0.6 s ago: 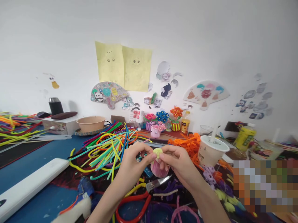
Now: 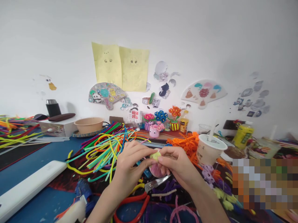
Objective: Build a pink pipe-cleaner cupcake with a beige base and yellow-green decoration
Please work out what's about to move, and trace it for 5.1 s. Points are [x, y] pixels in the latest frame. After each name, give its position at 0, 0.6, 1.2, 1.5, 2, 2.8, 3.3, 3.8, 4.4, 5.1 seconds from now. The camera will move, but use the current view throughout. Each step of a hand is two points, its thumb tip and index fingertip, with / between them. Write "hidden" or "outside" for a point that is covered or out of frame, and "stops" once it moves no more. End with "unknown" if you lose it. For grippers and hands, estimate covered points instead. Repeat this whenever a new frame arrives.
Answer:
pale yellow-green pipe cleaner coil: [156, 155] [157, 155] [157, 155] [155, 152] [155, 149] [155, 152] [156, 153] [155, 154] [158, 155] [162, 158]
left hand: [157, 160]/[158, 155] [153, 159]/[161, 153] [154, 158]/[160, 153] [154, 156]/[156, 150] [154, 153]/[155, 150] [155, 153]/[154, 157] [154, 152]/[152, 161] [155, 153]/[152, 162] [154, 155]/[154, 163] [160, 160]/[158, 168]
right hand: [155, 158]/[157, 162] [154, 157]/[156, 160] [154, 156]/[157, 160] [157, 151]/[158, 155] [155, 150]/[155, 153] [153, 154]/[153, 158] [153, 155]/[155, 160] [150, 157]/[152, 158] [152, 157]/[156, 163] [156, 161]/[159, 167]

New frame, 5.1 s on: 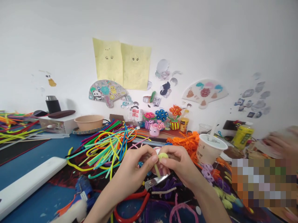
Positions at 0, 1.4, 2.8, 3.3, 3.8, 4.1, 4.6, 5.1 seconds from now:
pale yellow-green pipe cleaner coil: [162, 157] [161, 160] [157, 155] [157, 157] [157, 153] [157, 160] stops
left hand: [161, 158]/[159, 166] [157, 157]/[152, 172] [153, 153]/[153, 160] [153, 154]/[153, 160] [155, 153]/[154, 161] [154, 155]/[155, 162] [151, 152]/[151, 158] [154, 155]/[153, 161]
right hand: [157, 159]/[160, 165] [161, 163]/[162, 171] [156, 157]/[157, 159] [156, 155]/[159, 161] [154, 157]/[154, 158] [153, 162]/[155, 168] [156, 159]/[158, 164] [155, 156]/[155, 160]

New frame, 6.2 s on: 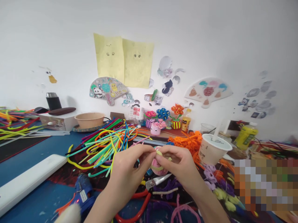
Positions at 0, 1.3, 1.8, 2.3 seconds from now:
right hand: [153, 156]/[154, 160] [163, 146]/[156, 159] [156, 158]/[158, 162] [157, 149]/[157, 153]

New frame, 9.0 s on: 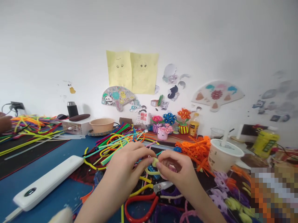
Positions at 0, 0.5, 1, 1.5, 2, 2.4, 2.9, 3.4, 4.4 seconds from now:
pale yellow-green pipe cleaner coil: [155, 164] [161, 161] [163, 157] [165, 153] [165, 151] [163, 150] [164, 160] [164, 161] [167, 150]
left hand: [152, 157]/[156, 161] [156, 156]/[158, 161] [160, 153]/[160, 163] [162, 154]/[162, 159] [166, 153]/[163, 157] [165, 151]/[162, 155] [166, 160]/[163, 165] [171, 164]/[163, 166] [167, 153]/[165, 158]
right hand: [154, 163]/[156, 166] [157, 164]/[158, 165] [161, 157]/[162, 162] [163, 155]/[163, 160] [164, 152]/[165, 160] [165, 152]/[164, 159] [163, 163]/[165, 164] [162, 161]/[164, 165] [166, 152]/[166, 159]

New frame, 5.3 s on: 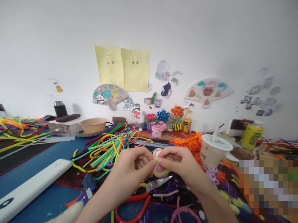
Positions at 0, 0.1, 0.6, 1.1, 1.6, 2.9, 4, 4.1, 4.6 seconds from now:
pale yellow-green pipe cleaner coil: [156, 160] [157, 161] [155, 160] [155, 156] [154, 152] [153, 152] [154, 158] [154, 156] [153, 151]
left hand: [160, 163]/[156, 170] [159, 161]/[155, 168] [157, 162]/[153, 168] [158, 156]/[154, 161] [151, 152]/[152, 159] [155, 153]/[153, 154] [158, 161]/[153, 161] [157, 159]/[153, 158] [154, 154]/[151, 158]

